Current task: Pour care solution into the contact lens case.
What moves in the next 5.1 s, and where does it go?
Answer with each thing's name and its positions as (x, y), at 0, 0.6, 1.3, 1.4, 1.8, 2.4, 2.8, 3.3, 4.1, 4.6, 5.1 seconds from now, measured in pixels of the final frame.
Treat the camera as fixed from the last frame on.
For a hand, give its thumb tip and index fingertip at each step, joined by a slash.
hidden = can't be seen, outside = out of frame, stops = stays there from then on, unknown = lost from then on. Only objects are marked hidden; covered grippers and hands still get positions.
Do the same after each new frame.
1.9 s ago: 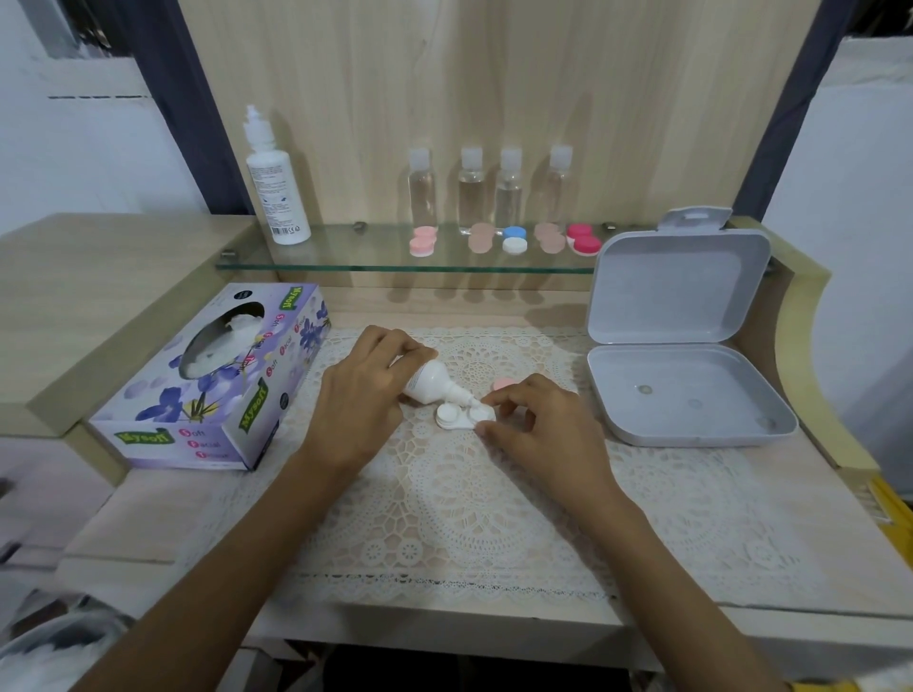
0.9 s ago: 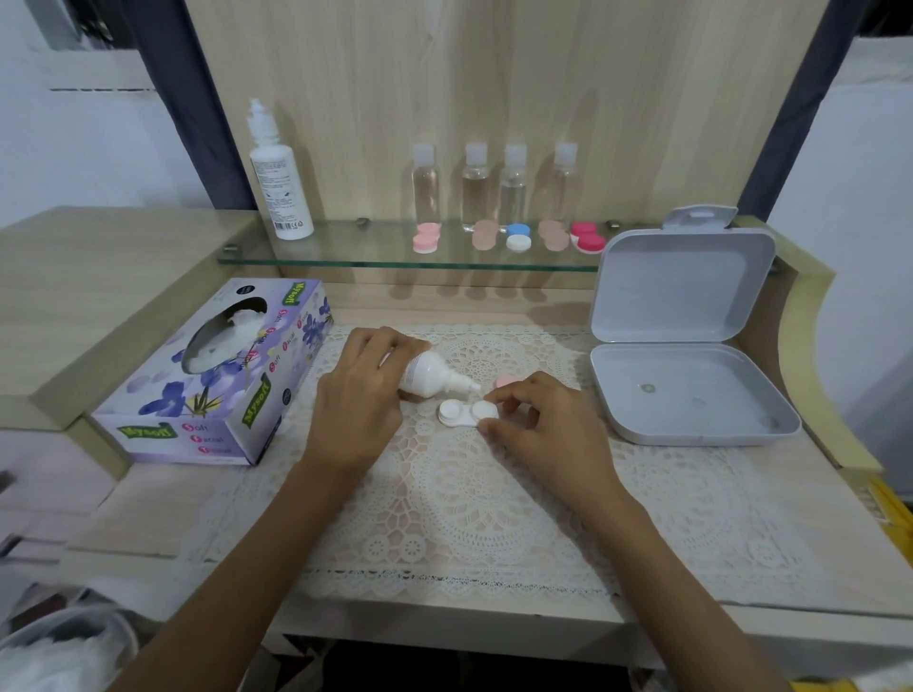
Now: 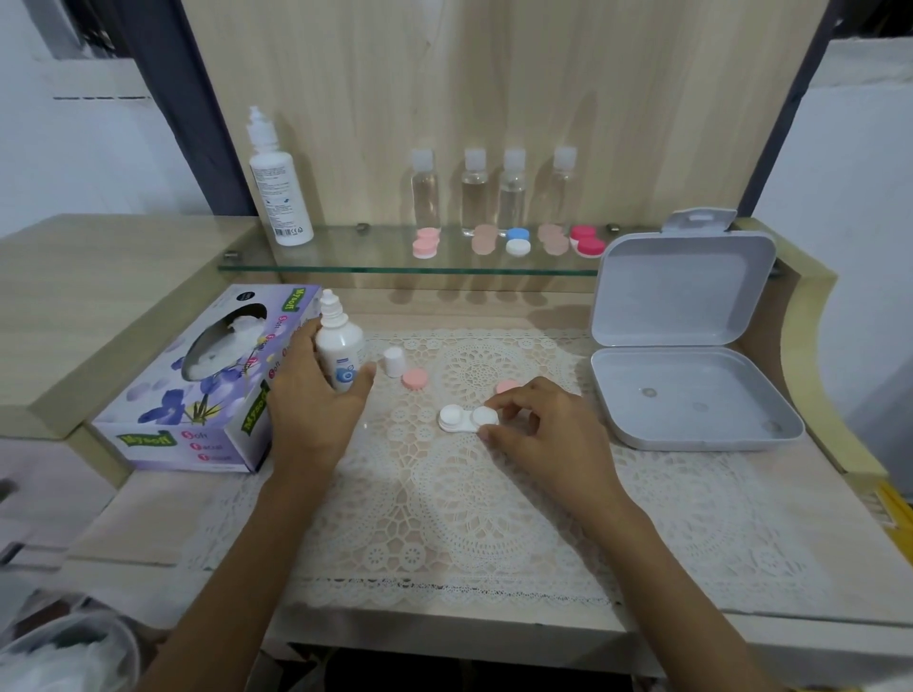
pink lens case cap: (414, 377) (420, 381) (428, 386) (442, 405) (450, 416) stops
left hand: (376, 363)/(323, 318) (409, 403)/(437, 364) (434, 388)/(444, 370) (449, 404)/(455, 386) (458, 421)/(459, 408) (450, 422)/(462, 406) (459, 422)/(460, 387) (463, 423)/(459, 403) (442, 422)/(463, 400) (453, 421)/(466, 396) (456, 420)/(464, 399)
right hand: (481, 425)/(481, 401) (481, 424)/(480, 402) (480, 426)/(481, 403) (480, 424)/(481, 402) (479, 423)/(482, 401) (478, 422)/(481, 400) (479, 423)/(481, 399) (477, 425)/(481, 399) (478, 422)/(479, 399) (477, 425)/(481, 399) (521, 408)/(501, 388)

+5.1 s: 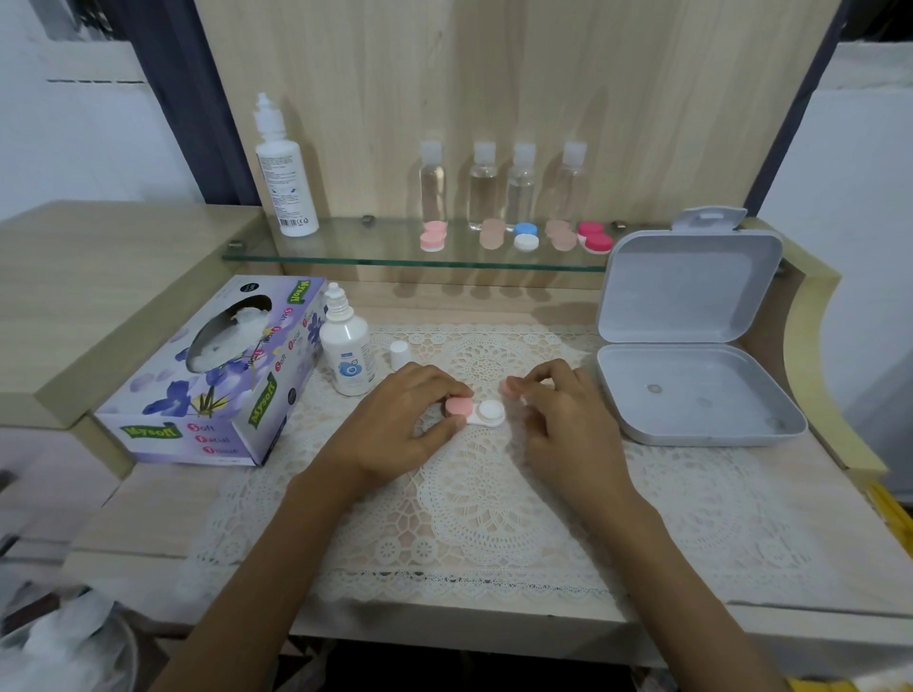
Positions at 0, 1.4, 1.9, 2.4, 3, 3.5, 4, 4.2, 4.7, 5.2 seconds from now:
white contact lens case: (476, 414) (477, 414) (477, 415) (477, 415) (477, 415) (477, 417) (476, 417) (476, 418) (477, 416) (485, 385)
pink lens case cap: (459, 405) (461, 407) (462, 407) (462, 407) (461, 408) (461, 410) (460, 409) (460, 410) (461, 407) (479, 370)
pink lens case cap: (511, 388) (493, 409) (493, 408) (493, 408) (492, 410) (494, 411) (492, 411) (493, 411) (493, 412) (491, 388)
left hand: (464, 414)/(471, 394) (468, 417)/(474, 393) (468, 416)/(473, 394) (469, 415)/(474, 394) (469, 418)/(475, 393) (467, 420)/(473, 393) (468, 421)/(473, 393) (468, 422)/(473, 394) (468, 415)/(472, 387) (461, 405)/(446, 352)
right hand: (528, 403)/(509, 383) (498, 422)/(481, 385) (486, 415)/(487, 383) (487, 420)/(484, 395) (487, 417)/(483, 394) (476, 418)/(496, 400) (481, 417)/(489, 398) (478, 411)/(491, 396) (490, 421)/(482, 397) (477, 394)/(496, 387)

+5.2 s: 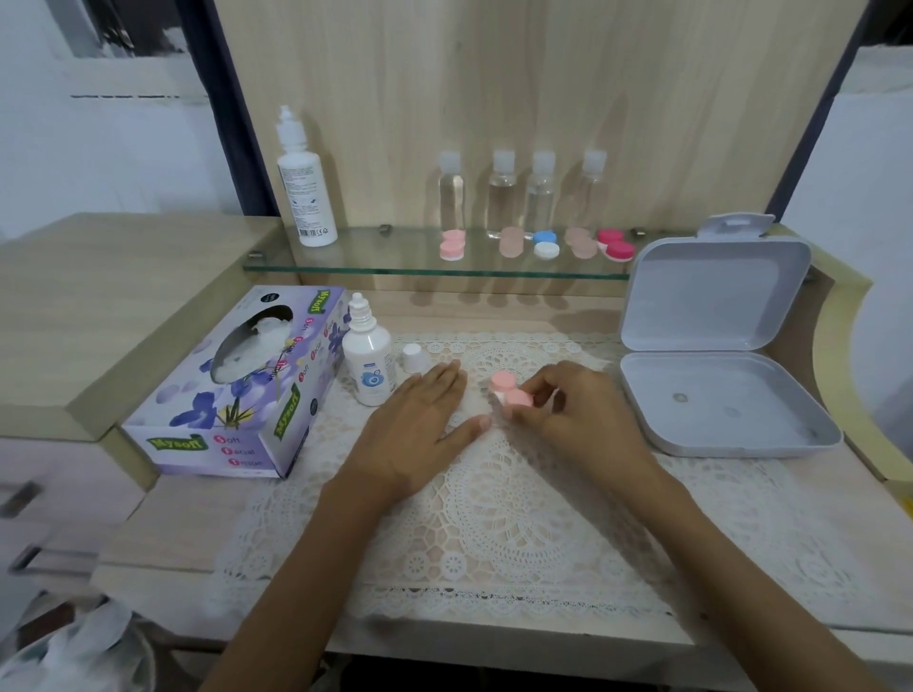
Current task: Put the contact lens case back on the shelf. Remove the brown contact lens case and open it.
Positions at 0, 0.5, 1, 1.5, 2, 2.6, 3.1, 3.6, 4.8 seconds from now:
white contact lens case: (509, 395) (479, 243) (484, 248) stops
pink lens case cap: (504, 380) (477, 230) (484, 237) stops
pink lens case cap: (516, 398) (479, 245) stops
translucent base of brown lens case: (512, 245) hidden hidden hidden (497, 406) (493, 419) stops
brown lens case cap: (512, 234) hidden hidden hidden (480, 402) (477, 417) stops
brown lens case cap: (511, 248) hidden hidden hidden (514, 404) (508, 418) stops
left hand: (484, 415)/(466, 361) (484, 413)/(466, 357) (484, 414)/(466, 359) (485, 414)/(467, 359) (489, 419)/(473, 369) (488, 424)/(486, 403) (490, 433)/(469, 407) (496, 434)/(472, 410) (492, 430)/(475, 400)
right hand: (501, 404)/(519, 396) (466, 246)/(493, 239) (472, 246)/(518, 234) (506, 253)/(508, 237) (503, 403)/(499, 387) (496, 422)/(489, 397) (495, 428)/(487, 402) stops

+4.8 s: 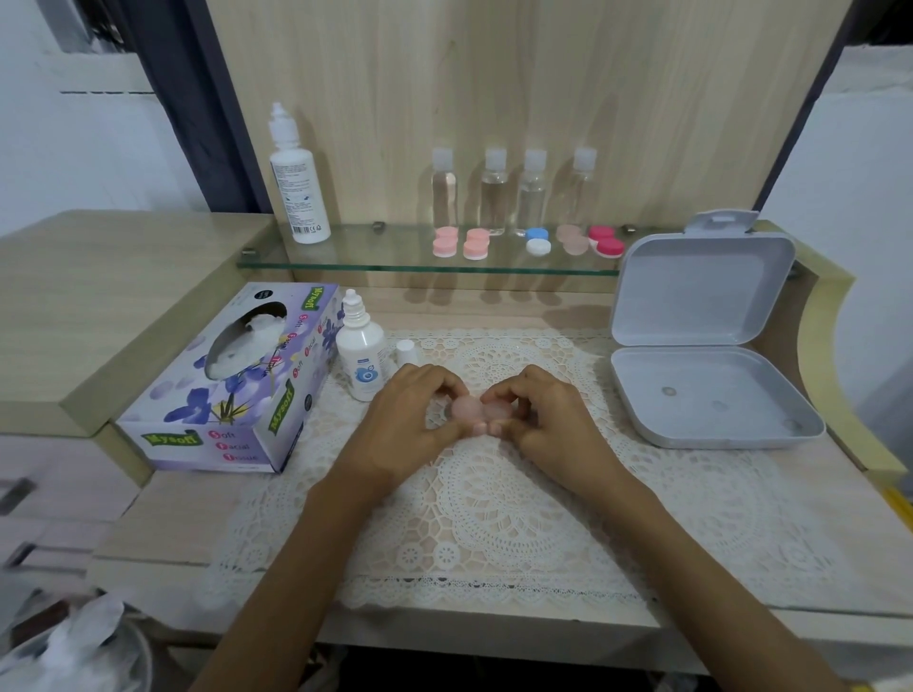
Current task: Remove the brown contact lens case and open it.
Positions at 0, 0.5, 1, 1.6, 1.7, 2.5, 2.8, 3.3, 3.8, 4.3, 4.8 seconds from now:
brown lens case cap: (466, 411) (447, 390) (450, 388) stops
left hand: (485, 424)/(468, 395) (444, 394)/(459, 370) (442, 397)/(453, 384) (475, 414)/(477, 396) stops
right hand: (486, 425)/(480, 399) (483, 424)/(480, 398) (483, 423)/(480, 399) (479, 422)/(479, 398) (468, 425)/(480, 392) (496, 417)/(486, 404) (500, 423)/(474, 381) (494, 427)/(485, 377) (492, 425)/(485, 383) (476, 418)/(490, 379) (506, 412)/(493, 385)

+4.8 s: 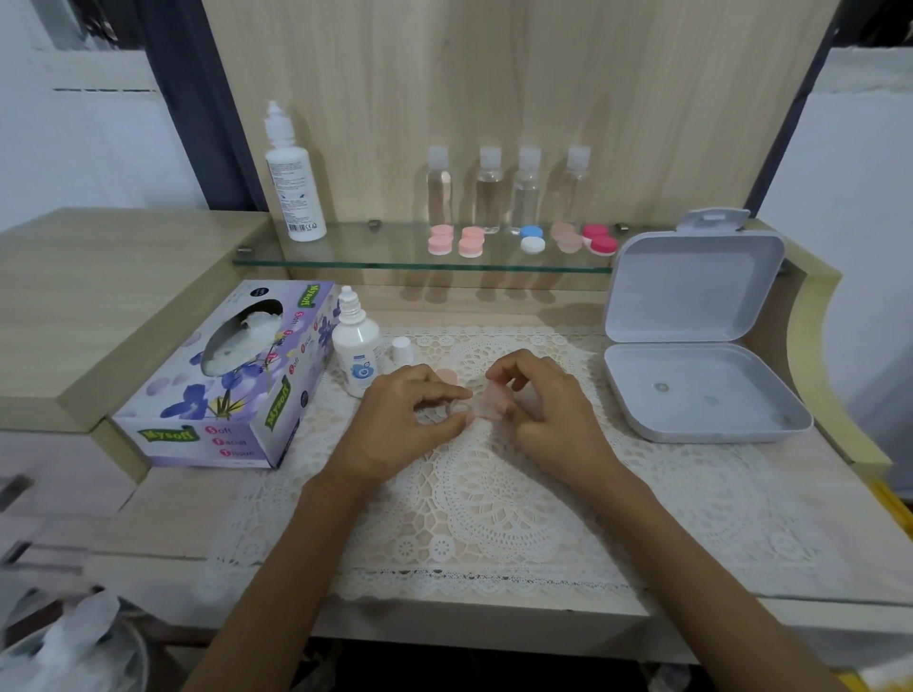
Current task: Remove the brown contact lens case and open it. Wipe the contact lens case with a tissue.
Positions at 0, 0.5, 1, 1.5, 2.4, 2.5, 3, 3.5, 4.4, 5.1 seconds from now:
translucent base of brown lens case: (475, 407) (478, 407) (477, 407) (481, 404) (612, 366) (647, 372) (664, 380) (663, 378) (484, 417) (484, 415)
brown lens case cap: (498, 398) (509, 381) (499, 376) stops
white tissue: (244, 340) (244, 340) (244, 340) (244, 340) (244, 340) (244, 340) (244, 340) (244, 340) (244, 340) (264, 330)
left hand: (474, 413)/(473, 389) (471, 415)/(474, 390) (471, 414)/(475, 391) (474, 417)/(466, 368) (470, 414)/(463, 367) (472, 415)/(464, 367) (471, 411)/(463, 366) (471, 413)/(465, 367) (429, 386)/(463, 379) (251, 333)/(266, 321)
right hand: (501, 408)/(488, 381) (518, 380)/(515, 380) (477, 411)/(483, 387) (484, 417)/(493, 392) (610, 381)/(628, 379) (634, 380)/(651, 376) (669, 393)/(669, 370) (669, 393)/(671, 368) (496, 420)/(501, 397) (495, 421)/(499, 403)

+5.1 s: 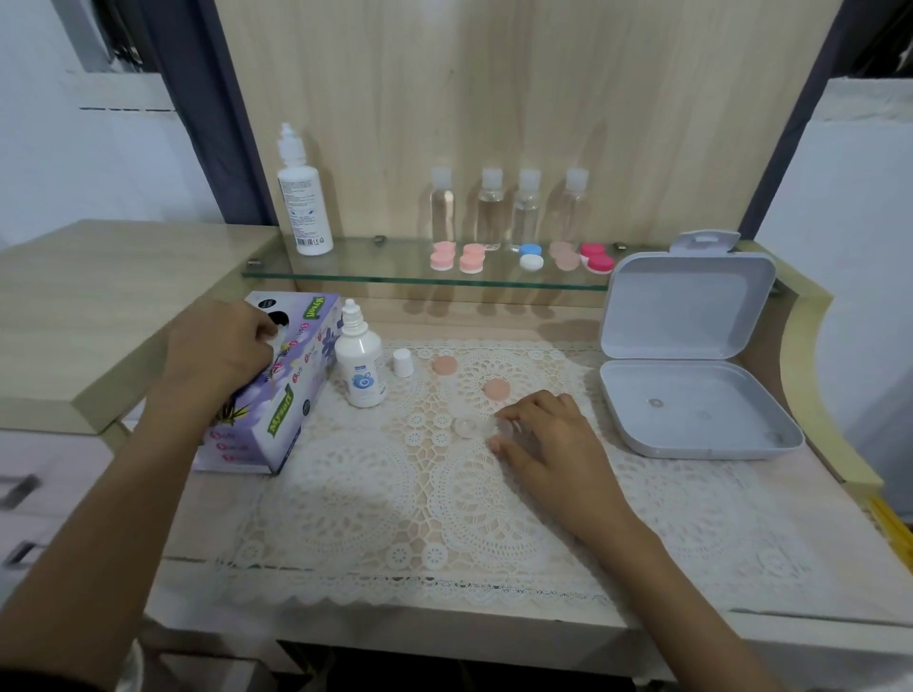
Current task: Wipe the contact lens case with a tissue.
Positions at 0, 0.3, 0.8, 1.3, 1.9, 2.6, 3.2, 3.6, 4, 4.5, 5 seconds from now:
white tissue: (270, 339) (276, 336) (262, 314) (243, 269) (442, 406) (462, 443) (466, 434) (460, 429) (447, 425) (453, 439) (439, 428)
left hand: (258, 342)/(272, 331) (269, 340)/(274, 328) (244, 270)/(245, 264) (184, 204)/(209, 223) (431, 369)/(447, 368) (453, 424)/(466, 424) (475, 431)/(471, 424) (467, 424)/(465, 431) (466, 416)/(467, 407) (483, 440)/(473, 432) (471, 431)/(469, 420)

